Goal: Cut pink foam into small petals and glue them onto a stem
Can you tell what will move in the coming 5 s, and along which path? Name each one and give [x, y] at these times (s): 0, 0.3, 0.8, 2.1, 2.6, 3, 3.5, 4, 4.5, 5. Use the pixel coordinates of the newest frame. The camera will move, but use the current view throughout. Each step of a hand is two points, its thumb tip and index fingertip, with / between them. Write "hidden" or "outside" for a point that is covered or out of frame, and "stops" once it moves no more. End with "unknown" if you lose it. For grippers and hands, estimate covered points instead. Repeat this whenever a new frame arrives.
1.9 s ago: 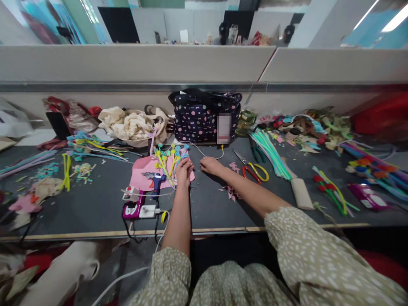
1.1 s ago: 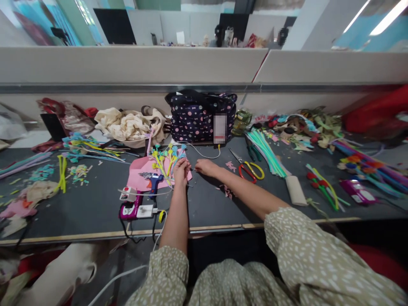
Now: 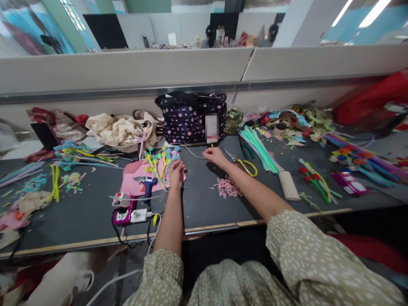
scissors with red and yellow handles: [239, 164] [239, 164] [239, 164] [239, 164] [237, 164] [240, 164] [253, 153] [244, 159] [240, 161] [231, 170]
small pink foam piece: hidden hidden hidden hidden hidden [229, 162] [212, 158] [209, 159] [213, 159] [208, 158]
left hand: [184, 164]/[180, 161] [186, 163]/[184, 159] [189, 163]/[186, 159] [225, 165]/[227, 166] [228, 165]/[228, 167] [228, 162]/[228, 163] [216, 160]/[211, 158] [211, 159]/[208, 160] [217, 161]/[214, 160] [210, 160]/[206, 159]
right hand: [204, 155]/[204, 157] [242, 143]/[242, 146] [265, 136]/[262, 136] [242, 170]/[244, 165] [241, 170]/[244, 165] [243, 167]/[246, 167] [254, 158]/[248, 155] [244, 162]/[242, 160] [241, 166]/[239, 160] [233, 174]/[232, 165]

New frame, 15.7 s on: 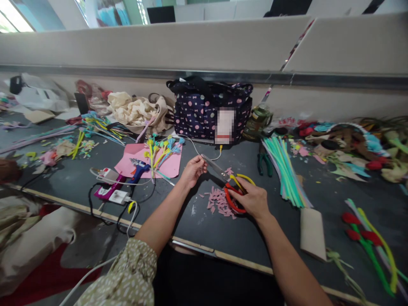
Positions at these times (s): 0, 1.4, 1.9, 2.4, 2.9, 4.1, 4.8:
scissors with red and yellow handles: [229, 181] [231, 181] [230, 181] [230, 181] [230, 181] [231, 181] [237, 177]
small pink foam piece: [203, 158] [203, 156] [204, 158] [205, 160] [205, 160] [199, 158] [190, 156]
left hand: [206, 161]/[204, 162] [205, 159]/[203, 161] [208, 162]/[203, 163] [209, 163]/[205, 164] [209, 163]/[205, 165] [198, 159]/[199, 162] [189, 155]/[189, 157]
right hand: [231, 189]/[234, 177] [231, 189]/[235, 177] [231, 189]/[234, 177] [231, 190]/[235, 177] [231, 190]/[234, 178] [231, 188]/[236, 176] [237, 182]/[245, 173]

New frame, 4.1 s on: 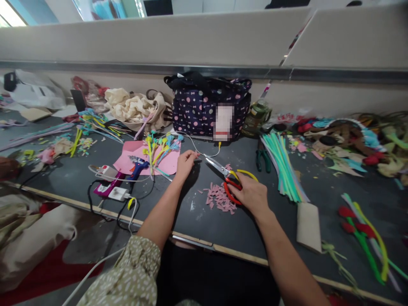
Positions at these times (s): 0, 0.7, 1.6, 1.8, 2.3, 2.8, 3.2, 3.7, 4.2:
scissors with red and yellow handles: [230, 177] [236, 173] [236, 173] [236, 173] [228, 177] [229, 176] [229, 176] [242, 170] [242, 170]
small pink foam piece: [198, 155] [189, 153] [183, 145] hidden hidden hidden hidden hidden hidden
left hand: [197, 156]/[198, 159] [187, 151]/[188, 153] [181, 149]/[181, 151] [181, 152]/[181, 154] [181, 153]/[182, 155] [184, 155]/[184, 156] [184, 154]/[183, 155] [205, 165]/[204, 168] [215, 176]/[217, 177]
right hand: [230, 184]/[235, 173] [236, 178]/[244, 169] [236, 178]/[245, 169] [236, 178]/[244, 169] [229, 185]/[234, 173] [230, 184]/[235, 173] [229, 184]/[234, 173] [240, 176]/[249, 167] [240, 175]/[249, 167]

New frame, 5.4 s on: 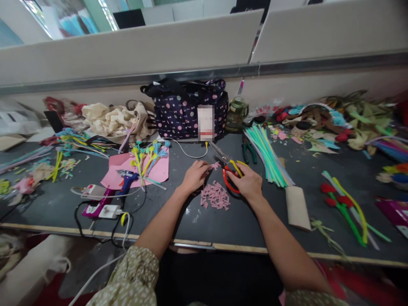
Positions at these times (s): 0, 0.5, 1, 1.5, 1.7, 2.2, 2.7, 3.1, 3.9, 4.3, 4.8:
scissors with red and yellow handles: [228, 167] [227, 167] [227, 167] [226, 168] [222, 171] [219, 174] stops
small pink foam piece: [212, 167] [209, 169] [209, 170] [194, 159] [191, 157] [191, 158] stops
left hand: [208, 173]/[213, 169] [207, 169]/[208, 171] [209, 171]/[209, 173] [198, 159]/[197, 160] [193, 158]/[192, 156] [193, 158]/[192, 158] stops
right hand: [229, 171]/[234, 163] [227, 172]/[232, 164] [227, 172]/[232, 165] [226, 173]/[232, 165] [223, 176]/[227, 167] [220, 181]/[223, 170] [220, 181]/[222, 170] [219, 181]/[221, 170] [219, 182]/[220, 171] stops

